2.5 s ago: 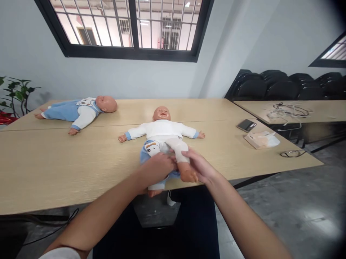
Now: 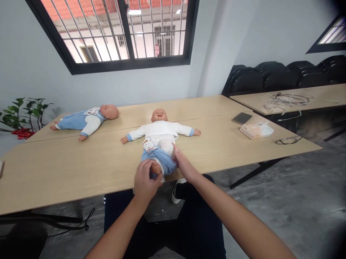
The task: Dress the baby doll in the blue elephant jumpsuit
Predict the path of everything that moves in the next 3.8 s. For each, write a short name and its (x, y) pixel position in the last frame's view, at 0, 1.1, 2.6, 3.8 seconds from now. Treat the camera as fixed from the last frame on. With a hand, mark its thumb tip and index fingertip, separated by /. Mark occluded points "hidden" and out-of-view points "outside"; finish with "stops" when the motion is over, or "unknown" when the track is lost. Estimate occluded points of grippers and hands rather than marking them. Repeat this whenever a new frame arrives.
blue elephant jumpsuit: (161, 158) (165, 148) (169, 150) (169, 150)
left hand: (158, 169)/(155, 162) (180, 173)/(182, 166) (185, 166)/(183, 164) (153, 149)/(155, 145)
right hand: (173, 148)/(171, 142) (185, 161)/(184, 158) (196, 165)/(197, 163) (174, 183)/(175, 176)

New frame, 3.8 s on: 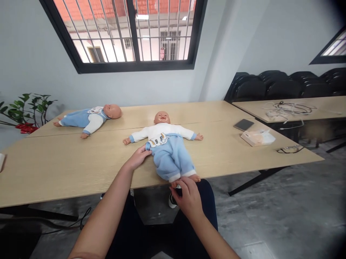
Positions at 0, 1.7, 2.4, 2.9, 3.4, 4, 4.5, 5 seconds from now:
baby doll in white shirt: (164, 140) (168, 140) (172, 142) (176, 142) (172, 142) (167, 142) (162, 141) (162, 140)
blue elephant jumpsuit: (169, 153) (173, 148) (178, 147) (183, 148) (174, 147) (172, 152) (172, 152) (160, 149)
left hand: (154, 151)/(156, 147) (154, 150)/(149, 146) (170, 153)/(168, 146) (174, 161)/(173, 154) (164, 153)/(153, 143) (148, 169)/(148, 166) (133, 167)/(131, 160) (164, 190)/(158, 176)
right hand: (174, 186)/(174, 179) (206, 167)/(202, 172) (218, 157)/(212, 165) (230, 145)/(227, 152) (205, 168)/(199, 172) (175, 193)/(173, 187) (159, 186)/(158, 171) (171, 150)/(171, 145)

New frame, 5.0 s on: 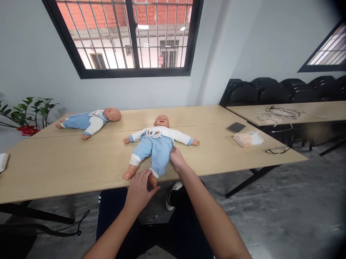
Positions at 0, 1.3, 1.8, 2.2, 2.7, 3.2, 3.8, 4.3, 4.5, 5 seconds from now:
baby doll in white shirt: (158, 140) (160, 141) (159, 141) (160, 140) (160, 141) (162, 143) (164, 145) (162, 143) (162, 142) (161, 139)
blue elephant jumpsuit: (156, 148) (157, 146) (156, 146) (157, 146) (158, 146) (160, 149) (164, 154) (163, 151) (163, 148) (164, 144)
left hand: (159, 185)/(154, 172) (132, 160)/(136, 160) (123, 154)/(128, 153) (125, 153)/(129, 153) (126, 153)/(130, 154) (129, 156)/(133, 157) (179, 188)/(170, 182) (182, 177)/(177, 172) (176, 176)/(175, 170) (161, 161)/(154, 152)
right hand: (167, 149)/(167, 145) (163, 151)/(165, 147) (167, 146)/(169, 146) (166, 149)/(166, 146) (167, 150)/(166, 147) (174, 147)/(175, 146) (184, 165)/(182, 161) (177, 157)/(180, 150) (180, 155)/(181, 150) (176, 153)/(178, 154)

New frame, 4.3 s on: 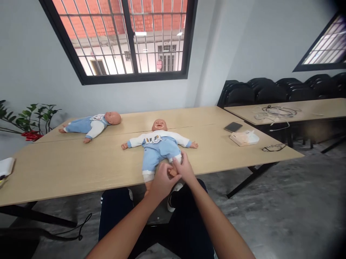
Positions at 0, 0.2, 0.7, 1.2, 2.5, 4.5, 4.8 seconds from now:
baby doll in white shirt: (160, 144) (160, 143) (159, 140) (159, 136) stops
blue elephant jumpsuit: (161, 151) (161, 148) (162, 144) (160, 141) (156, 139) stops
left hand: (180, 175)/(174, 171) (174, 174)/(172, 168) (160, 161)/(153, 153) (144, 143)/(144, 143) (141, 134)/(141, 134) (149, 130)/(149, 136) (149, 132)/(148, 137)
right hand: (174, 157)/(178, 150) (177, 154)/(178, 150) (173, 153)/(176, 154) (176, 150)/(177, 148) (141, 129)/(138, 121) (147, 128)/(148, 131) (148, 127)/(151, 130)

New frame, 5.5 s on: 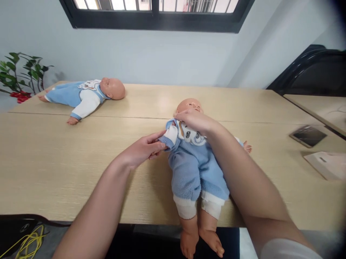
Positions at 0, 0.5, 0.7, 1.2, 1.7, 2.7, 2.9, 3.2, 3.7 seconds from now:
blue elephant jumpsuit: (196, 165) (197, 165) (197, 166) (195, 168) (203, 171) (201, 169) stops
left hand: (168, 145)/(172, 133) (167, 145)/(162, 129) (167, 145)/(164, 133) (165, 146)/(169, 147) (168, 150)/(171, 151) (154, 134)/(147, 144) (154, 133)/(147, 143) (149, 132)/(146, 141) (152, 135)/(149, 137)
right hand: (172, 115)/(178, 124) (170, 132)/(170, 125) (167, 127)/(165, 124) (165, 124)/(166, 130) (167, 128)/(166, 128) unknown

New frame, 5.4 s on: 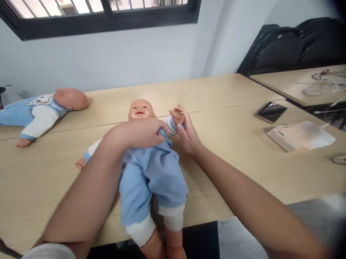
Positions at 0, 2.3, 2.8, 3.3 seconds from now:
baby doll in white shirt: (146, 154) (148, 157) (156, 153) (164, 149)
blue elephant jumpsuit: (150, 176) (151, 178) (159, 174) (166, 170)
left hand: (161, 138)/(168, 137) (162, 138)/(160, 142) unknown
right hand: (178, 123)/(178, 103) (176, 130)/(177, 134) unknown

